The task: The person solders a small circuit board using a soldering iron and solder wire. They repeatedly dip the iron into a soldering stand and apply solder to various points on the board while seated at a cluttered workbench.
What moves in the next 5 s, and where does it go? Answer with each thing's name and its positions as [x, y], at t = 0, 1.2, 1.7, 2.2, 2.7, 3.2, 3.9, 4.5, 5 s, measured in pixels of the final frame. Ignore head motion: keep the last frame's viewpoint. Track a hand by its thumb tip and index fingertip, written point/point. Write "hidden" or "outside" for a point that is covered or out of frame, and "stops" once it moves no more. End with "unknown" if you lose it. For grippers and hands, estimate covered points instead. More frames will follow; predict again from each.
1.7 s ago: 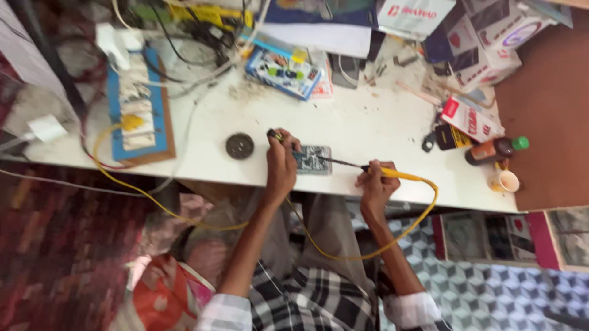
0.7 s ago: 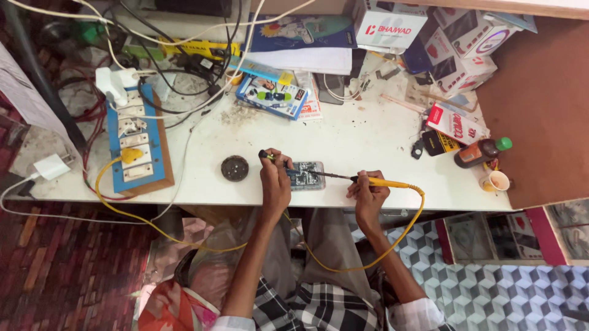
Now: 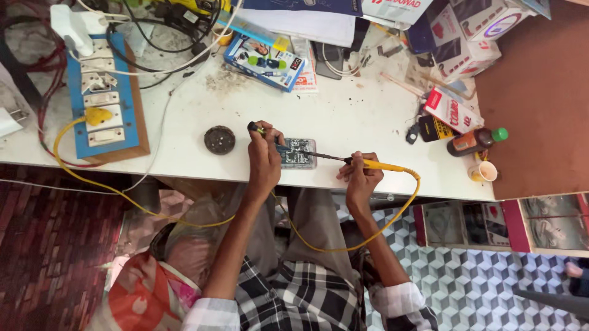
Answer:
yellow soldering iron: [352, 161] [347, 166] [347, 164] [350, 165] [348, 163] [347, 168] [348, 167] [338, 166] [338, 167]
black and green screwdriver: [265, 133] [259, 137] [260, 137] [259, 137] [261, 139] [259, 138] [262, 143] [253, 141] [253, 143]
left hand: [269, 132]/[270, 132] [265, 132]/[265, 132] [265, 132]/[265, 133] [266, 132]/[266, 132] [265, 134]/[265, 135] [266, 135]/[265, 136] [267, 137]/[266, 137] [261, 137]/[261, 139] [261, 139]/[260, 140]
right hand: [357, 155]/[353, 163] [352, 158]/[349, 166] [352, 155]/[348, 163] [359, 158]/[352, 166] [353, 156]/[346, 162] [354, 160]/[348, 168] [354, 157]/[348, 165] [343, 159]/[339, 166] [342, 160]/[339, 167]

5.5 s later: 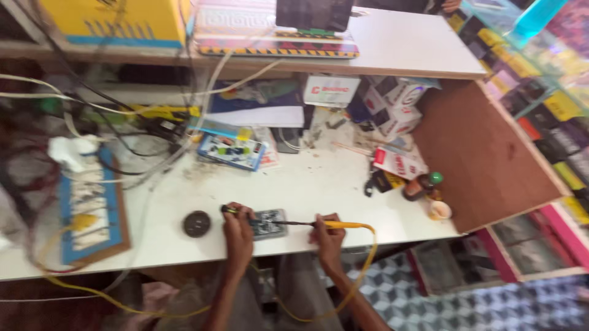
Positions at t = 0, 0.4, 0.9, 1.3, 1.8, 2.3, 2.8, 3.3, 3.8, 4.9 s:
yellow soldering iron: [318, 223] [328, 211] [384, 203] [326, 209] [317, 219] [313, 217] [318, 218] [318, 216] [319, 220] [312, 202]
black and green screwdriver: [237, 213] [236, 208] [231, 213] [234, 206] stops
left hand: [242, 208]/[244, 210] [244, 206]/[245, 207] [236, 207]/[238, 207] [238, 200]/[239, 200] stops
right hand: [319, 215]/[320, 223] [336, 204]/[331, 211] [405, 207]/[392, 204] [331, 202]/[329, 206] [321, 211]/[321, 220] [315, 207]/[318, 217] [319, 210]/[325, 220] [321, 207]/[322, 217] [320, 210]/[324, 218] [311, 195]/[317, 204]

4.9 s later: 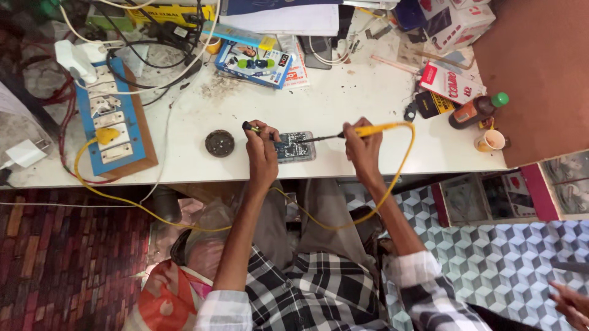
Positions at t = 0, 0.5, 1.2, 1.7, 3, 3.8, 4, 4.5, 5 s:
yellow soldering iron: [346, 134] [354, 128] [349, 134] [349, 136] [358, 153] [352, 148] [341, 143] [362, 142] [350, 145]
right hand: [346, 125]/[352, 137] [356, 115]/[356, 127] [351, 124]/[354, 135] [350, 125]/[356, 138] [362, 143]/[364, 155] [353, 138]/[356, 150] [340, 132]/[354, 148] [368, 130]/[367, 143] [353, 135]/[356, 147]

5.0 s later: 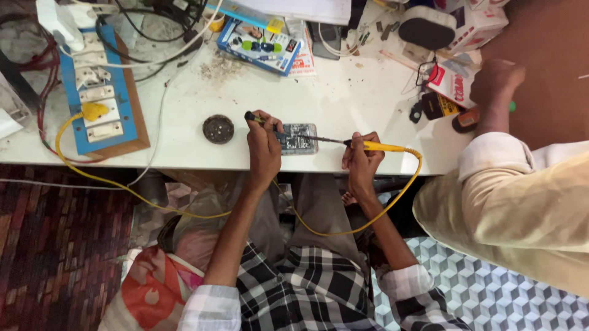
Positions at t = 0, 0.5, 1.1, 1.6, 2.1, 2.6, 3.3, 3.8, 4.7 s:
yellow soldering iron: [352, 143] [348, 154] [349, 159] [346, 150] [344, 143] [343, 150] [342, 159] [343, 156] [351, 151]
right hand: [356, 134]/[358, 146] [351, 143]/[357, 153] [352, 148]/[355, 157] [345, 142]/[351, 153] [343, 134]/[349, 147] [339, 141]/[346, 152] [339, 150]/[346, 161] [339, 150]/[345, 158] [353, 141]/[357, 153]

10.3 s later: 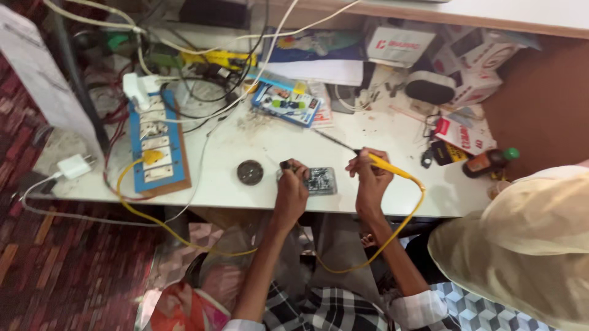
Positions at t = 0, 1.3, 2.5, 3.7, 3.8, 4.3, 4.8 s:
yellow soldering iron: [363, 154] [372, 173] [345, 164] [387, 166] [387, 168] [385, 178] [381, 179]
black and green screwdriver: [292, 170] [297, 140] [303, 146] [260, 137] [257, 132] [274, 128] [291, 136]
small round dark tin: [249, 172] [308, 147] [314, 149] [277, 122] [277, 122] [284, 132] [325, 149]
left hand: [296, 176]/[296, 166] [311, 157]/[300, 134] [313, 164]/[307, 139] [283, 157]/[256, 141] [285, 155]/[253, 136] [294, 135]/[271, 141] [302, 137]/[292, 141]
right hand: [360, 152]/[361, 151] [370, 169]/[370, 170] [338, 159]/[339, 162] [387, 166]/[391, 164] [386, 168]/[389, 165] [386, 177]/[387, 174] [382, 175]/[381, 173]

